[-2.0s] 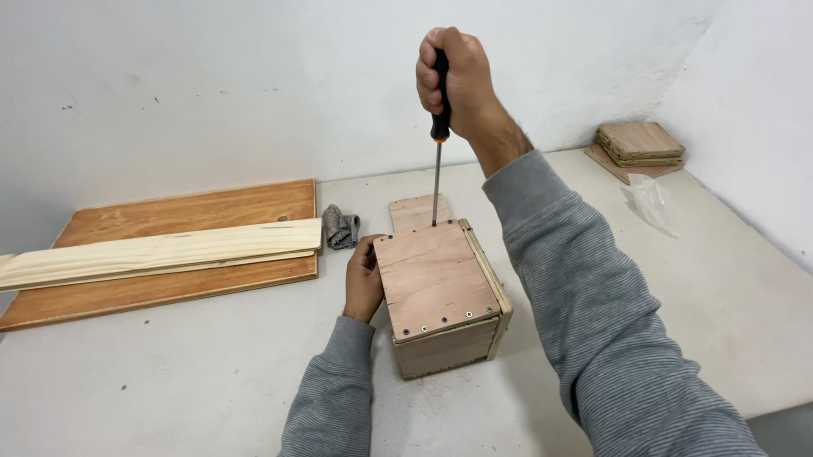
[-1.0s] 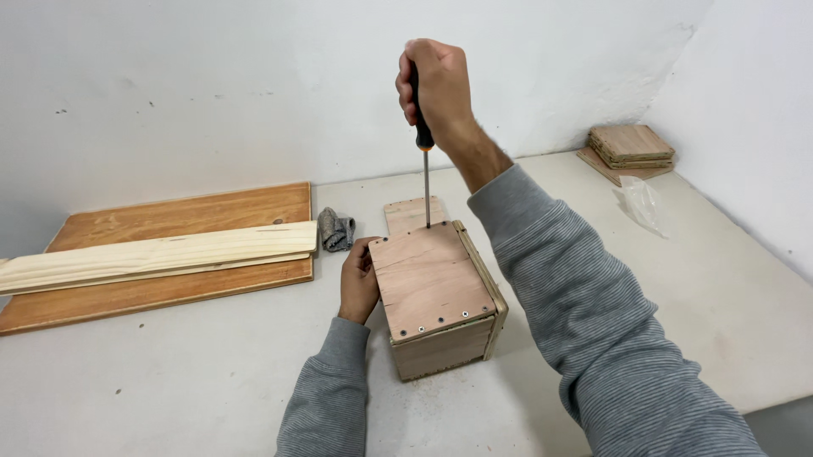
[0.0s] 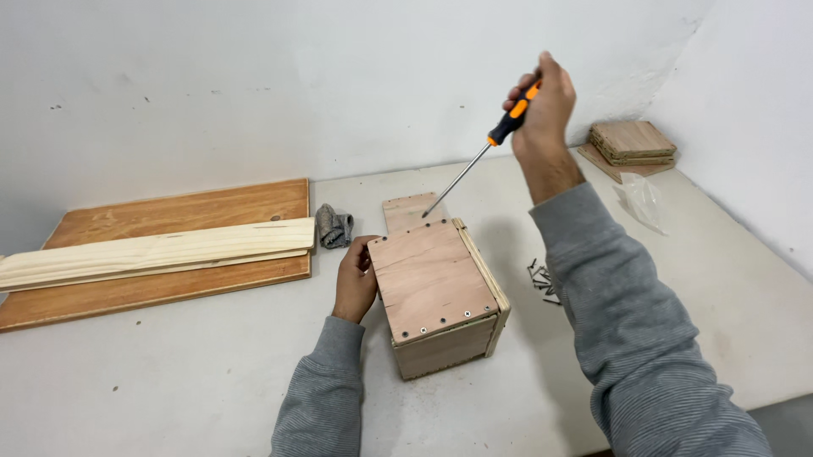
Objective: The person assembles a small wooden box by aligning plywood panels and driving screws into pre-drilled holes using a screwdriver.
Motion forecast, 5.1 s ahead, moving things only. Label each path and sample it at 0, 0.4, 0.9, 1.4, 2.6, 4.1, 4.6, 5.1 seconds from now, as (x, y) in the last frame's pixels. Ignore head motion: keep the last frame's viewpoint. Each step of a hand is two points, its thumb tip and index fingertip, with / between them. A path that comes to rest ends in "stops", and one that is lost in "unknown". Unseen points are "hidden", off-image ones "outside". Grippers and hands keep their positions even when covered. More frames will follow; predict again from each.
black and orange screwdriver: (493, 140) (528, 232) (493, 278) hidden (478, 274) stops
small plywood box: (437, 297) (437, 298) (433, 287) (426, 297) (410, 311) (397, 306) (400, 289) (401, 284)
small dark screw: hidden hidden hidden hidden hidden hidden (510, 272) (456, 310)
left hand: (381, 257)/(384, 241) (371, 264)/(374, 271) (396, 257)/(402, 247) (395, 333)/(404, 309) (449, 254)/(425, 246) (384, 353)/(355, 304) (386, 329)/(351, 274) (456, 348)/(432, 303)
right hand: (544, 55)/(533, 68) (571, 209)/(584, 210) (495, 292)/(503, 274) (497, 266)/(489, 243) (462, 263)/(443, 243) (520, 268)/(517, 270) (512, 269)/(513, 263) (459, 320)/(459, 314)

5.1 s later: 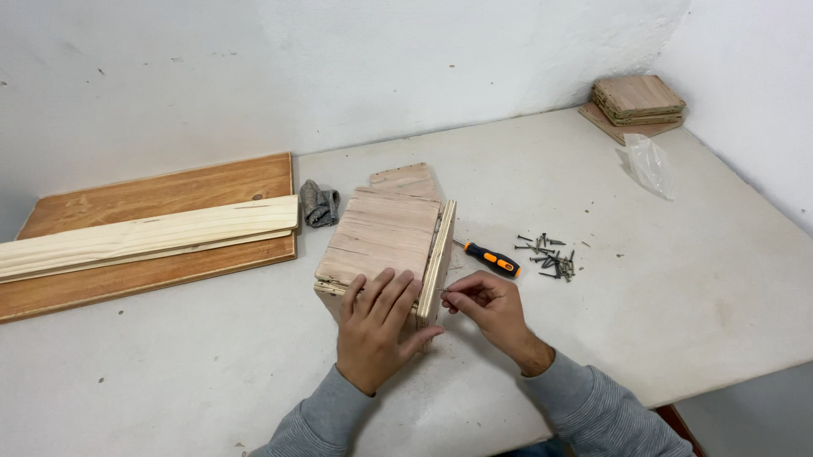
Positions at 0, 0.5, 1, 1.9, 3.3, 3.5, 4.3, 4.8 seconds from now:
black and orange screwdriver: (469, 248) (469, 248) (469, 248) (469, 248) (527, 232) (553, 245) (537, 242) (538, 240)
small dark screw: (442, 291) (440, 297) (441, 295) (439, 293) (437, 271) stops
left hand: (445, 327)/(418, 282) (446, 328)/(420, 286) (446, 328)/(421, 288) (447, 324)/(419, 287) (441, 311)/(423, 278) (439, 298)/(420, 271) (441, 295)/(413, 265) (442, 295)/(413, 265)
right hand: (449, 297)/(448, 291) (447, 302)/(446, 297) (447, 289)/(445, 299) (446, 299)/(443, 294) (574, 216)/(579, 211) (603, 219)/(592, 218) (591, 219)/(587, 217) (593, 220)/(588, 219)

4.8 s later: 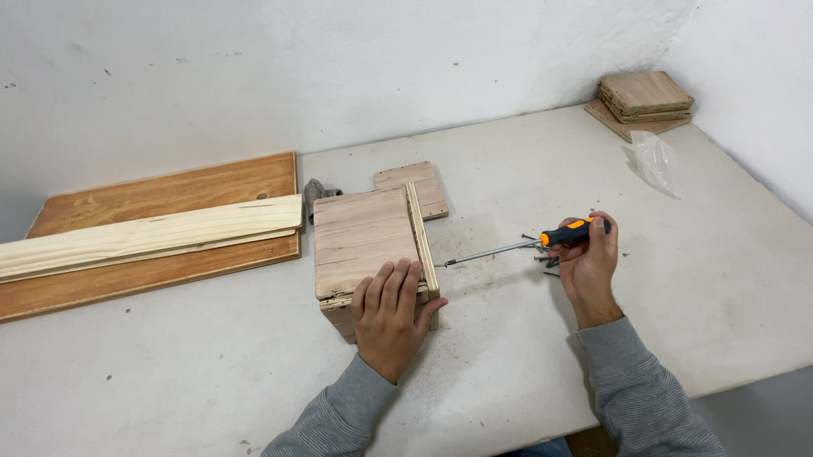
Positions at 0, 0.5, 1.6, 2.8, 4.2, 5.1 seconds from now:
right hand: (598, 219)/(593, 218) (598, 218)/(593, 218) (591, 233)/(594, 209) (592, 243)/(595, 226) (596, 237)/(591, 228) (596, 229)/(586, 228)

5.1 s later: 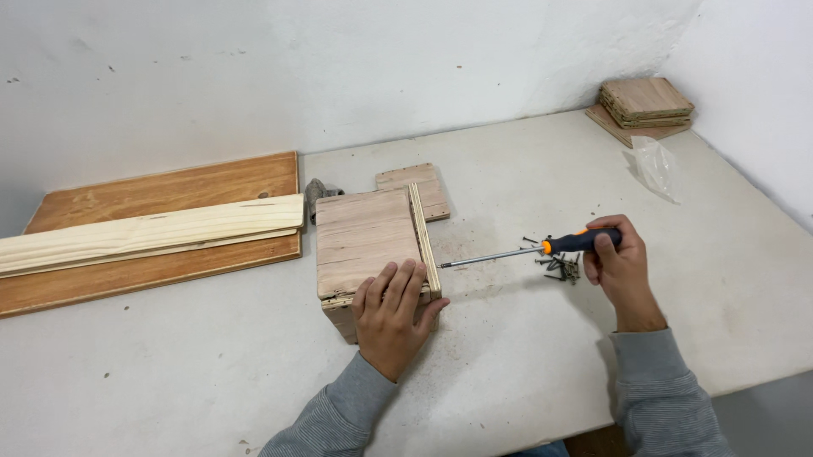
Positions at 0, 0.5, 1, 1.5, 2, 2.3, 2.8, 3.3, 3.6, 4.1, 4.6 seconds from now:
black and orange screwdriver: (544, 248) (537, 249) (532, 279) (532, 275) (529, 283) (532, 271) stops
small plywood box: (375, 261) (372, 262) (355, 259) stops
small dark screw: (440, 267) (437, 268) (418, 273) stops
left hand: (447, 295)/(423, 266) (444, 296)/(419, 268) (432, 304)/(400, 271) (439, 300)/(402, 272) (437, 299)/(398, 272) (437, 295)/(398, 271) (433, 293)/(400, 272) (432, 291)/(400, 273) (431, 290)/(400, 274) stops
right hand: (601, 232)/(591, 230) (583, 246)/(582, 224) (576, 292)/(572, 268) (564, 272)/(577, 288) (554, 280)/(567, 298) (562, 280)/(555, 266) (549, 270)/(570, 296) (556, 275)/(564, 290) (557, 293)/(556, 266) (555, 291)/(550, 267) (548, 290)/(550, 271)

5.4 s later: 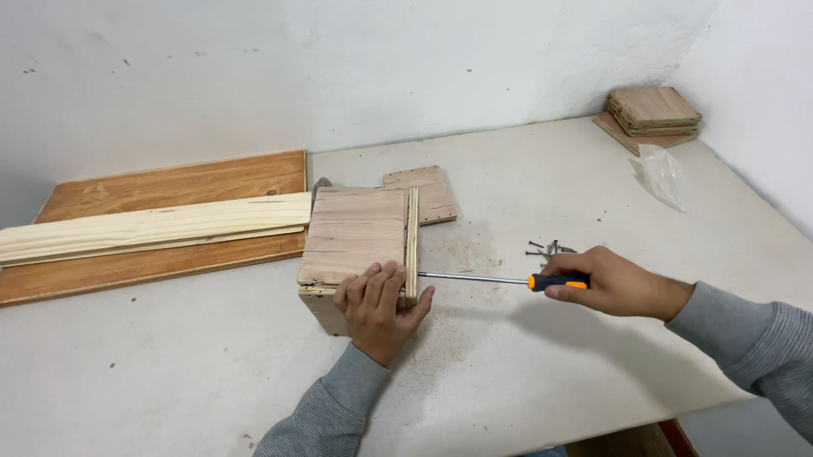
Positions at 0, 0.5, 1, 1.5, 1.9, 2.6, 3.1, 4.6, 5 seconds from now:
black and orange screwdriver: (530, 282) (531, 276) (532, 285) (533, 278) (531, 279) (521, 271) (505, 279) stops
left hand: (430, 282)/(405, 273) (428, 292)/(403, 268) (429, 290)/(404, 269) (421, 291)/(401, 270) (422, 291)/(403, 269) (389, 237)/(390, 227) (408, 185)/(406, 188) stops
right hand: (550, 291)/(545, 291) (548, 289)/(545, 268) (549, 285)/(545, 305) (547, 293)/(550, 273) (543, 285)/(537, 281) (527, 283)/(531, 276) (512, 288)/(515, 280) (546, 257)/(548, 252) (489, 235)/(489, 223)

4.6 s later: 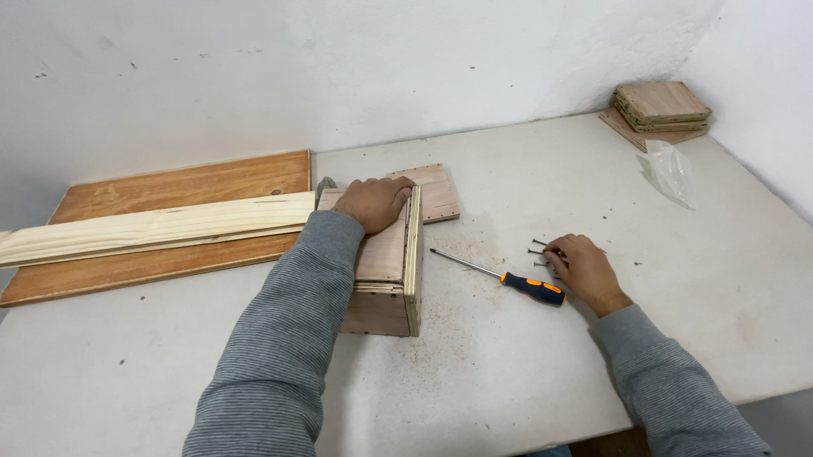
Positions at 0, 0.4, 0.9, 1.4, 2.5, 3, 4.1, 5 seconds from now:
black and orange screwdriver: (503, 278) (503, 278) (503, 278) (503, 278) (503, 278) (503, 278) (534, 239) (529, 237)
small dark screw: hidden (484, 235) (421, 236) stops
right hand: (548, 256)/(550, 251) (488, 234)/(489, 222) (428, 234)/(427, 224) (431, 234)/(429, 226) (429, 232)/(424, 240) (421, 230)/(420, 243) (587, 237)/(591, 226) (585, 238)/(589, 226)

